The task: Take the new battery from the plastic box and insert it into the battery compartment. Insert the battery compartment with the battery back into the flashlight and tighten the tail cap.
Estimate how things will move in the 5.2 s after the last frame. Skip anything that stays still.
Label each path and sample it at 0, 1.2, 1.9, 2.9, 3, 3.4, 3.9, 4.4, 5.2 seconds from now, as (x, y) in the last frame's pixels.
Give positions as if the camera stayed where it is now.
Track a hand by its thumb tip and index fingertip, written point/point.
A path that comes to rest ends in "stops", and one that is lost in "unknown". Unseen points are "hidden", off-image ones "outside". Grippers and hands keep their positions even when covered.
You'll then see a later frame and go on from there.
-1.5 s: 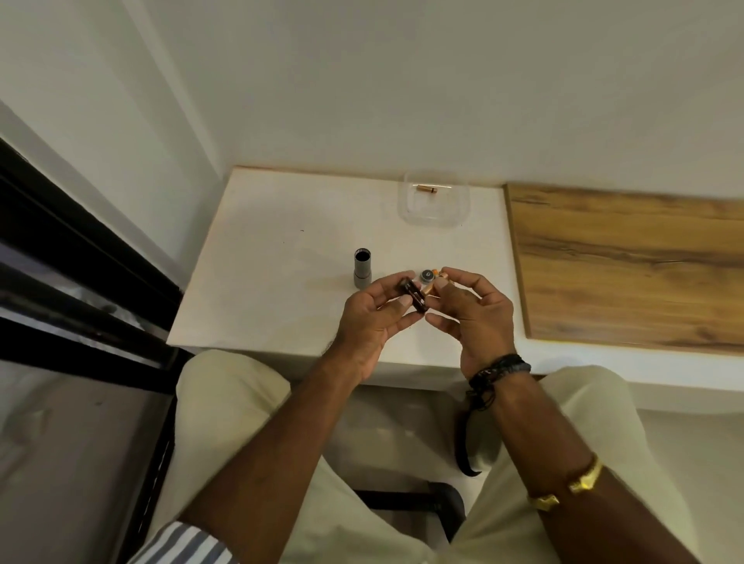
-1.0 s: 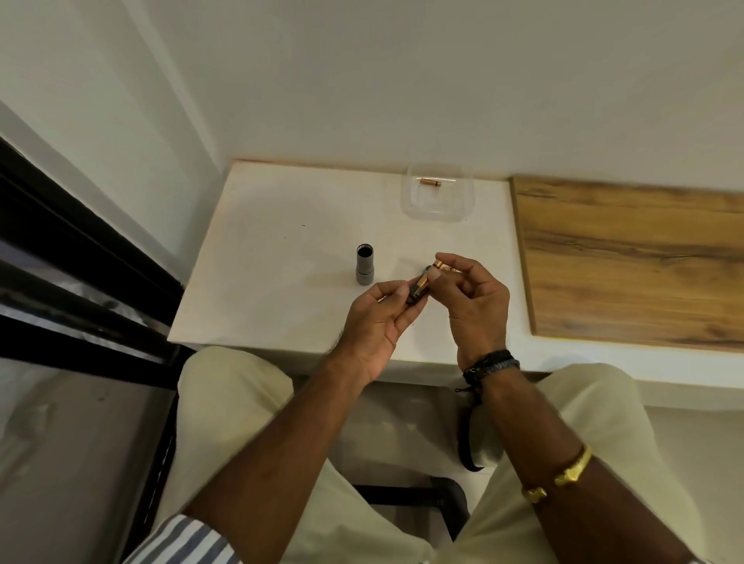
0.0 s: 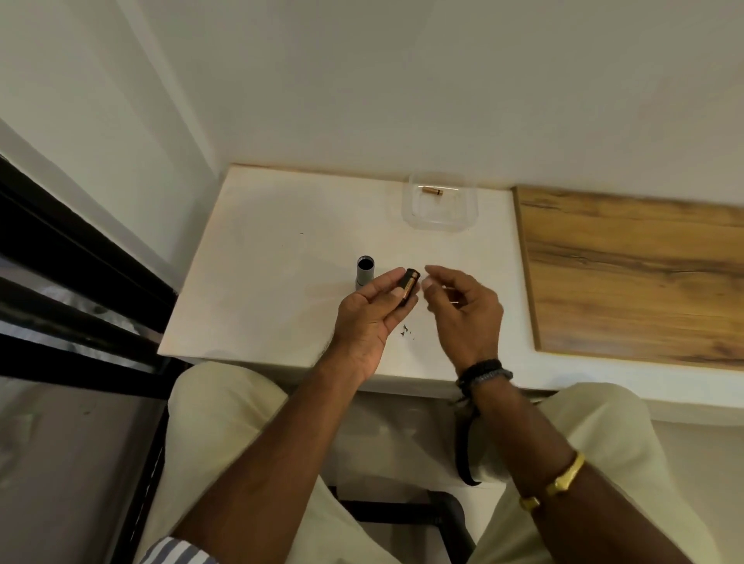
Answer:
black battery holder: (407, 286) (412, 290) (413, 300) (412, 317) (413, 318) (414, 322) (402, 310) (406, 306) (420, 294)
copper and black battery: (431, 191) (437, 187) (431, 297) (417, 318) (417, 317) (417, 321) (402, 310) (404, 305) (420, 290)
left hand: (400, 291)/(404, 273) (417, 300)/(407, 275) (401, 300)/(401, 286) (402, 302)/(416, 292) (404, 304)/(419, 293) (406, 307)/(422, 297) (390, 296)/(396, 301) (384, 292)/(391, 298) (376, 277)/(366, 267)
right hand: (429, 281)/(428, 269) (449, 198)/(443, 193) (450, 296)/(452, 283) (422, 328)/(423, 318) (419, 332)/(422, 321) (416, 336)/(427, 322) (414, 324)/(411, 305) (415, 316)/(410, 300) (425, 304)/(428, 293)

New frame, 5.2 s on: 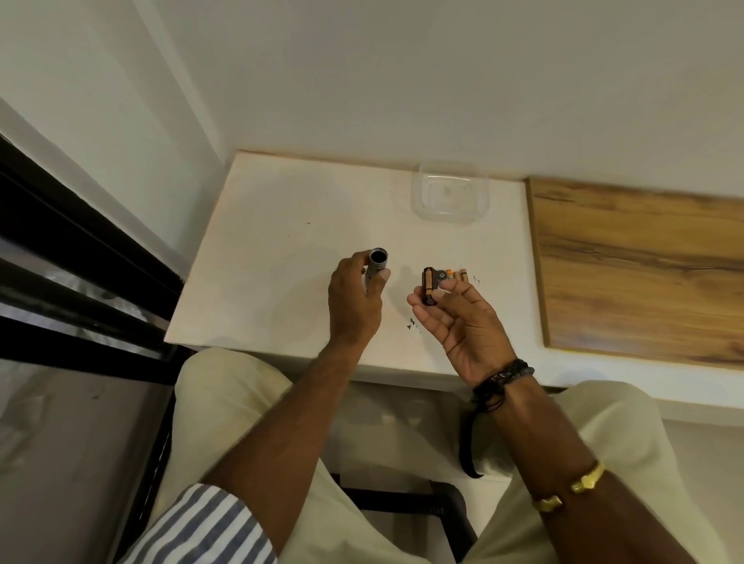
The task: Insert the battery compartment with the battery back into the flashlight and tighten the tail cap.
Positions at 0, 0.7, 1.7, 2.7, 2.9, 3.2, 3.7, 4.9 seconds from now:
gray flashlight: (375, 265) (401, 299) (399, 287) (410, 301) stops
gray flashlight tail cap: (441, 276) (441, 276) (441, 276) (440, 288) (433, 292) (431, 302) (433, 309) (444, 307)
black battery holder: (429, 286) (441, 280) (410, 281) (428, 293) hidden hidden hidden (429, 301)
left hand: (384, 269)/(373, 257) (410, 305)/(402, 287) (396, 298)/(395, 277) (413, 309)/(409, 287) (410, 310)/(405, 286) stops
right hand: (433, 297)/(437, 286) (435, 289)/(454, 265) (456, 278)/(452, 269) (442, 293)/(447, 286) (437, 304)/(442, 296) (433, 311)/(434, 283) (430, 316)/(431, 293) (433, 316)/(436, 294)

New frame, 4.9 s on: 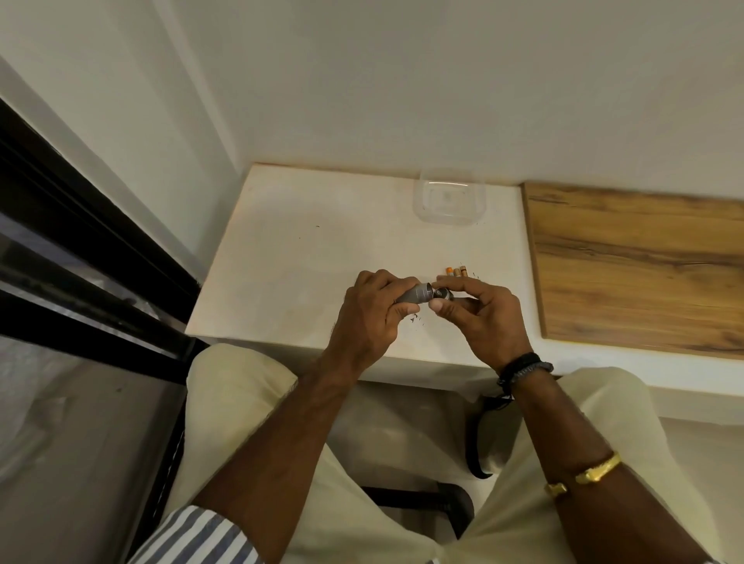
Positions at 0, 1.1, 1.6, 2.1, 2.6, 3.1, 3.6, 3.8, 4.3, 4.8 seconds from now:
gray flashlight: (413, 294) (412, 298) (412, 293) (415, 295) (417, 299) (416, 294) (415, 295) (416, 294) (417, 294) (426, 309)
left hand: (410, 302)/(409, 282) (410, 308)/(411, 285) (413, 301)/(413, 277) (412, 303)/(413, 282) (413, 306)/(415, 283) (414, 302)/(413, 280) (413, 304)/(413, 282) (414, 303)/(414, 282) (415, 302)/(417, 281) (427, 314)/(429, 298)
right hand: (433, 303)/(436, 283) (432, 283)/(433, 299) (432, 281)/(447, 274) (430, 298)/(436, 279) (436, 284)/(439, 303) (431, 289)/(441, 272) (435, 287)/(441, 295) (431, 291)/(440, 275) (435, 287)/(440, 285) (454, 281)/(455, 310)

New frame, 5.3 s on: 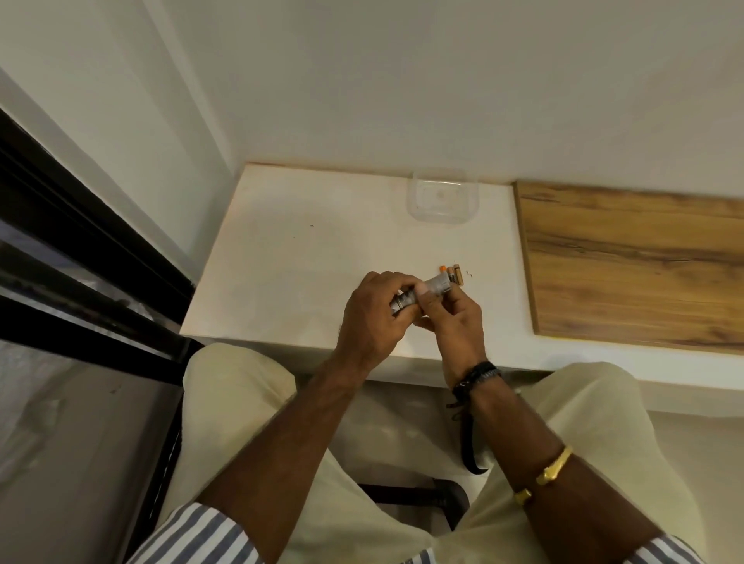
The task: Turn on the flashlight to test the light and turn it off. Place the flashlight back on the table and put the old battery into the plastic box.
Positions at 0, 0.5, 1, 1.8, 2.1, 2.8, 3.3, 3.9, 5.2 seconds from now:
gray flashlight: (420, 294) (466, 294) (464, 285) (462, 286) (461, 285) (450, 277) (454, 264) (483, 255) (409, 245)
gray flashlight tail cap: (443, 283) (502, 286) (504, 278) (502, 279) (501, 276) (487, 262) (484, 259) (521, 255) (427, 223)
left hand: (421, 301)/(415, 279) (330, 255)/(374, 259) (331, 251)/(380, 252) (323, 248)/(371, 247) (323, 248)/(372, 247) (318, 248)/(365, 246) (294, 246)/(337, 241) (301, 245)/(348, 240) (381, 239)/(381, 223)
right hand: (421, 285)/(417, 290) (499, 274)/(480, 277) (503, 274)/(484, 273) (502, 275)/(482, 274) (501, 273)/(481, 273) (442, 271)/(458, 258) (441, 256)/(454, 248) (486, 239)/(494, 236) (397, 252)/(407, 224)

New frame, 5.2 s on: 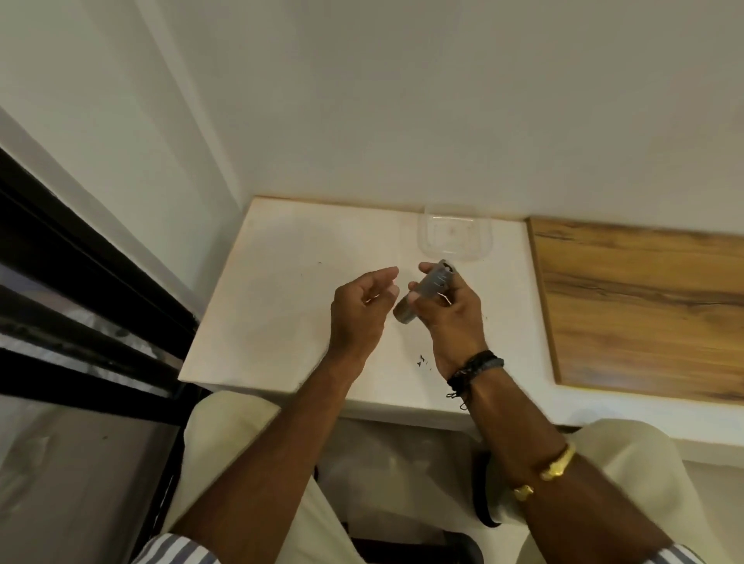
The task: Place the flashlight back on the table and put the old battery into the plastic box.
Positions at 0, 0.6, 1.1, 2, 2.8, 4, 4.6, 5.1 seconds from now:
gray flashlight: (423, 292) (390, 201) (382, 196) stops
gray flashlight tail cap: (443, 271) (392, 187) (383, 185) (382, 179) stops
bunch of orange-tipped batteries: (466, 320) (466, 320) (466, 320) (466, 320) (466, 320) (456, 321) (454, 269) (442, 234)
left hand: (394, 285)/(394, 268) (365, 213)/(379, 198) (362, 210)/(375, 193) (367, 219)/(372, 196) (451, 317)/(446, 303) (443, 323)/(449, 318) (445, 269)/(448, 263) (424, 222)/(418, 215)
right hand: (411, 300)/(422, 270) (389, 208)/(392, 190) (381, 203)/(384, 185) (384, 211)/(393, 192) (486, 310)/(486, 301) (464, 322)/(460, 321) (457, 273)/(455, 272) (441, 239)/(444, 231)

